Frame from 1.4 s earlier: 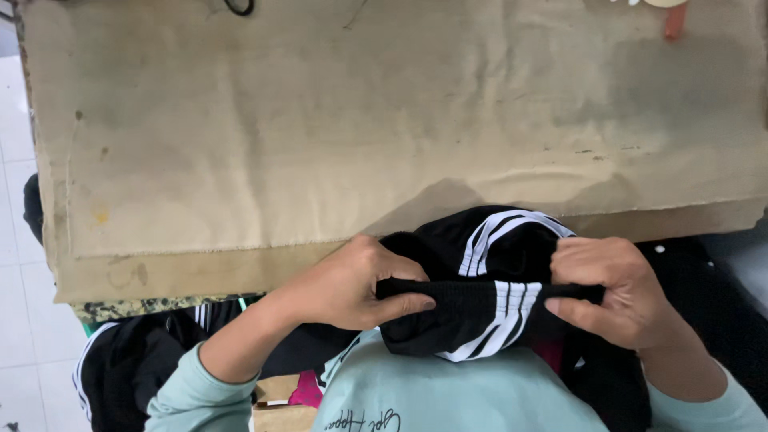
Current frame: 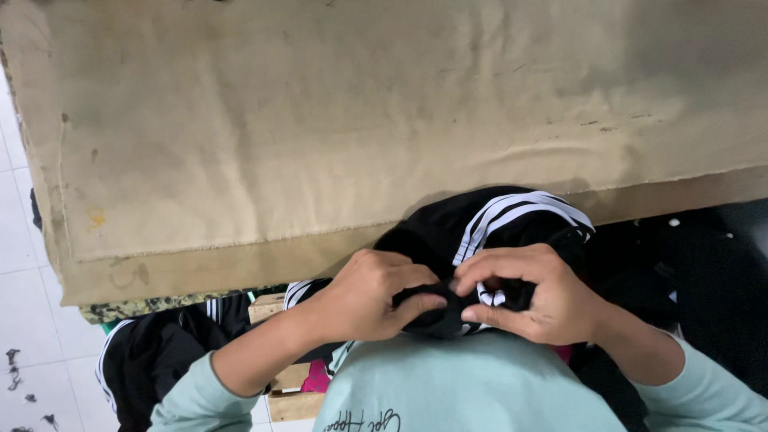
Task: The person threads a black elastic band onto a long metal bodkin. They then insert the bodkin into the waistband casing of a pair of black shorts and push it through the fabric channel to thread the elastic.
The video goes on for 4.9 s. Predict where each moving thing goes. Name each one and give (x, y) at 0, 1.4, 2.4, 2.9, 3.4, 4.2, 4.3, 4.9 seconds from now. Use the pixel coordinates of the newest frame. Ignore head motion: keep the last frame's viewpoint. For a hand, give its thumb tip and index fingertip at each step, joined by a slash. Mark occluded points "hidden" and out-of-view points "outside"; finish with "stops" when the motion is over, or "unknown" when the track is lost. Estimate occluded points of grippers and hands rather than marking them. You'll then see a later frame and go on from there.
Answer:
black shorts with white stripes: (480, 264) (412, 330) (480, 284) (474, 284) (474, 285) stops
left hand: (442, 299)/(439, 284) outside/(292, 409) (412, 306)/(399, 313) (441, 304)/(435, 298) (427, 314)/(423, 306) (426, 318)/(387, 329) (428, 322)/(397, 330) (415, 308)/(412, 303)
right hand: (464, 313)/(456, 288) (573, 268)/(518, 201) (543, 270)/(596, 300) (495, 314)/(496, 272) (523, 294)/(544, 293) (544, 305)/(564, 306) (541, 304)/(561, 304) (502, 313)/(497, 281)

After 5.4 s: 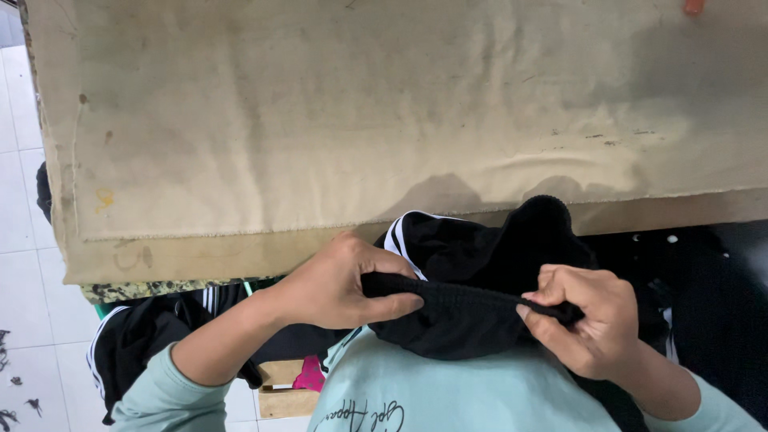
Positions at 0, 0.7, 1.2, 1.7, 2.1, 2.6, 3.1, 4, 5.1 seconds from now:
black shorts with white stripes: (480, 288) (477, 290) (477, 289) (480, 288) (482, 296) (482, 287) (485, 281) (485, 312) (490, 271)
left hand: (417, 302)/(418, 300) (411, 313)/(412, 306) (427, 309)/(429, 305) (430, 321)/(392, 319) (432, 347)/(404, 344) (463, 358)/(423, 357) (435, 307)/(409, 304) (251, 332)/(240, 354) (435, 307)/(415, 299)
right hand: (521, 304)/(547, 318) (525, 309)/(539, 318) (512, 318)/(531, 327) (517, 312)/(551, 320) (498, 347)/(507, 348) (485, 361)/(508, 369) (512, 307)/(524, 306) (767, 283)/(730, 260) (531, 310)/(582, 316)

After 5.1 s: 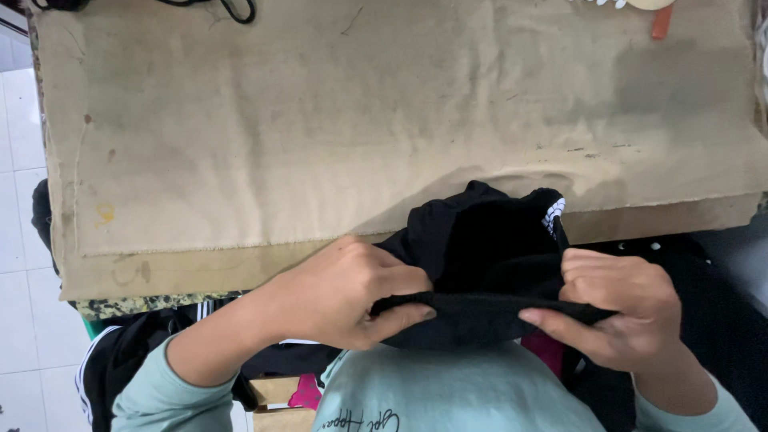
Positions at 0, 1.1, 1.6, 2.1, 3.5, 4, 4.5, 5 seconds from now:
black shorts with white stripes: (480, 276) (485, 278) (470, 279) (471, 322) (475, 284) (480, 284) (489, 288) (488, 280)
left hand: (429, 311)/(410, 303) (434, 299)/(410, 301) (404, 267)/(378, 278) (296, 372)/(270, 355) (433, 289)/(401, 300) (426, 303)/(402, 298) (419, 301)/(387, 307) (411, 279)/(417, 284)
right hand: (520, 313)/(568, 317) (517, 294)/(549, 306) (538, 316)/(516, 276) (723, 279)/(687, 257) (505, 290)/(548, 304) (506, 298)/(522, 297) (526, 295)/(552, 309) (487, 308)/(497, 302)

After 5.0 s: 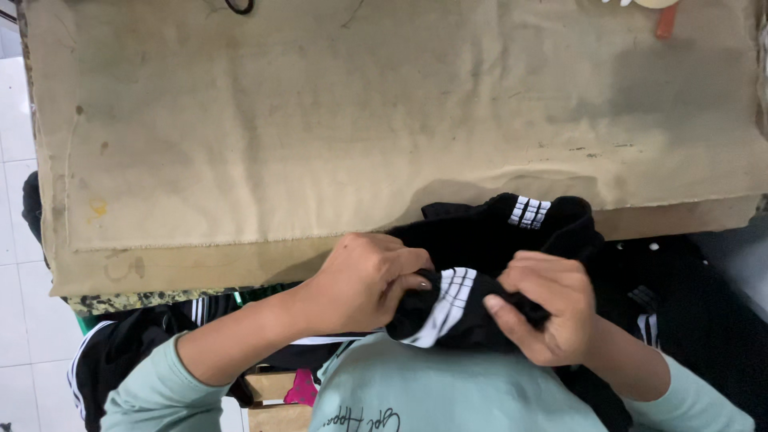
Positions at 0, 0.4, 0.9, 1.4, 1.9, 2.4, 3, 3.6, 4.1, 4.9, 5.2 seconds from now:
black shorts with white stripes: (492, 276) (476, 309) (451, 276) (472, 271) (469, 271) (463, 283) (447, 275) (473, 274) (462, 276) stops
left hand: (414, 275)/(420, 280) (257, 301)/(290, 302) (380, 342)/(363, 338) (421, 289)/(401, 285) (446, 284)/(434, 283) (375, 263)/(356, 277) (377, 302)/(369, 292) (431, 252)/(396, 264) (434, 272)/(429, 280) (418, 294)/(439, 288) (427, 244)/(450, 208)
right hand: (491, 304)/(501, 299) (731, 306)/(686, 259) (593, 290)/(523, 205) (550, 277)/(563, 269) (534, 278)/(567, 292) (600, 318)/(556, 289) (558, 254)/(529, 197) (540, 256)/(576, 272) (541, 257)/(562, 262) (512, 259)/(518, 270) (510, 253)/(534, 283)

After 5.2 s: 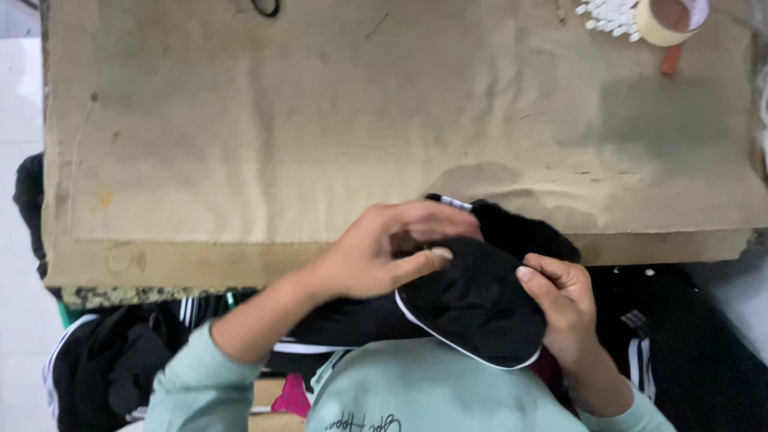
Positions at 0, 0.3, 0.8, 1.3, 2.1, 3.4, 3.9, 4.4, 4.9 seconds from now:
black shorts with white stripes: (474, 294) (473, 283) (471, 280) (471, 277) (470, 300) (458, 296) (460, 296) (465, 291) (464, 320)
long metal bodkin: hidden hidden (358, 217) (363, 214) (236, 186) (296, 290) (297, 256) hidden hidden
black elastic cord: hidden hidden hidden hidden (358, 240) (400, 281) (382, 254) (383, 224) hidden
left hand: (449, 256)/(472, 222) (426, 234)/(445, 222) (328, 192)/(360, 212) (404, 239)/(434, 261) (269, 188)/(257, 218) (384, 268)/(373, 296) (359, 223)/(366, 253) (339, 211)/(373, 208) (426, 301)/(390, 292)
right hand: (520, 270)/(542, 301) (503, 284)/(516, 306) (525, 289)/(535, 306) (461, 289)/(475, 279) (554, 309)/(591, 309) (461, 267)/(461, 267) (471, 273)/(474, 264) (495, 267)/(497, 264) (512, 351)/(497, 312)

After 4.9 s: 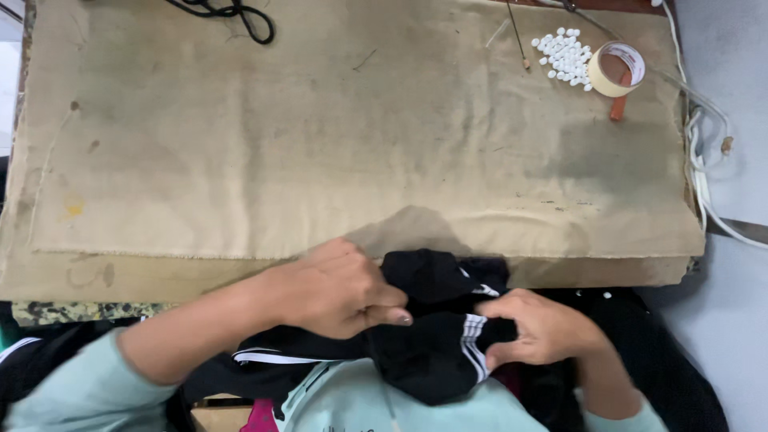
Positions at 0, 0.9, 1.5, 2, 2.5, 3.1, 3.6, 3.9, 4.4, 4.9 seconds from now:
black shorts with white stripes: (442, 336) (495, 326) (482, 294) (474, 288) (466, 293) (446, 238) (444, 216) (448, 212) (444, 217) (447, 209)
long metal bodkin: hidden hidden (317, 108) (373, 113) (347, 71) stops
black elastic cord: hidden hidden (422, 173) (439, 187) (418, 218) (438, 51) (430, 113) (434, 115) (418, 103) (419, 97)
left hand: (408, 314)/(372, 306) (371, 237)/(362, 245) (370, 133)/(392, 146) (341, 133)/(334, 106) (436, 194)/(432, 203) (439, 34)/(448, 53) (425, 82)/(427, 85) (425, 86)/(426, 84) (401, 72)/(398, 73) (404, 66)/(411, 56)
right hand: (487, 366)/(472, 329) (632, 328)/(632, 309) (571, 305)/(583, 321) (559, 236)/(558, 220) (444, 259)/(443, 213) (435, 122)/(445, 101) (539, 77)/(554, 67) (549, 86)/(553, 83) (551, 78)/(558, 65) (552, 74)/(560, 71)

